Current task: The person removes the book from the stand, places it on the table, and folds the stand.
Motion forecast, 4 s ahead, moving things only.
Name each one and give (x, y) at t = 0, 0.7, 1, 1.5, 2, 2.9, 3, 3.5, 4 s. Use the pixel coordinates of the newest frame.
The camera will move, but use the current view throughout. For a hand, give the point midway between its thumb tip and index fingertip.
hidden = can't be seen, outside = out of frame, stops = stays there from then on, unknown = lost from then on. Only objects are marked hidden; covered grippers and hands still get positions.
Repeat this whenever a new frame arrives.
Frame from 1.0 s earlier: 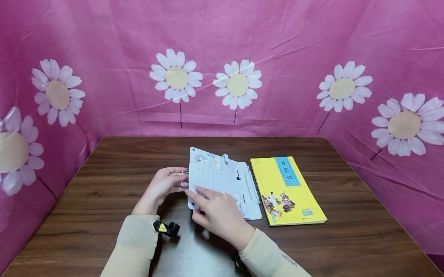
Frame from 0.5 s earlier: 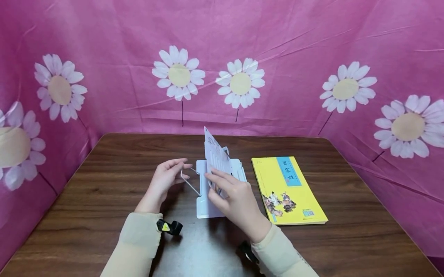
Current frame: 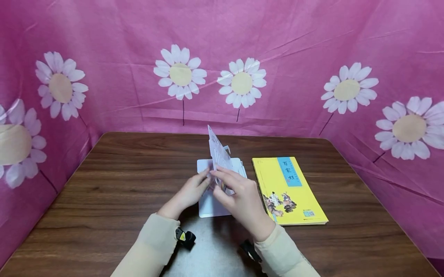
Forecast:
left hand: (217, 175) (216, 193) (214, 194) (205, 175) (206, 168) (187, 179) (187, 181) (184, 188) (184, 190)
right hand: (219, 180) (229, 174) (231, 173) (223, 177) (208, 187) (243, 165) (247, 163) (254, 164) (250, 176)

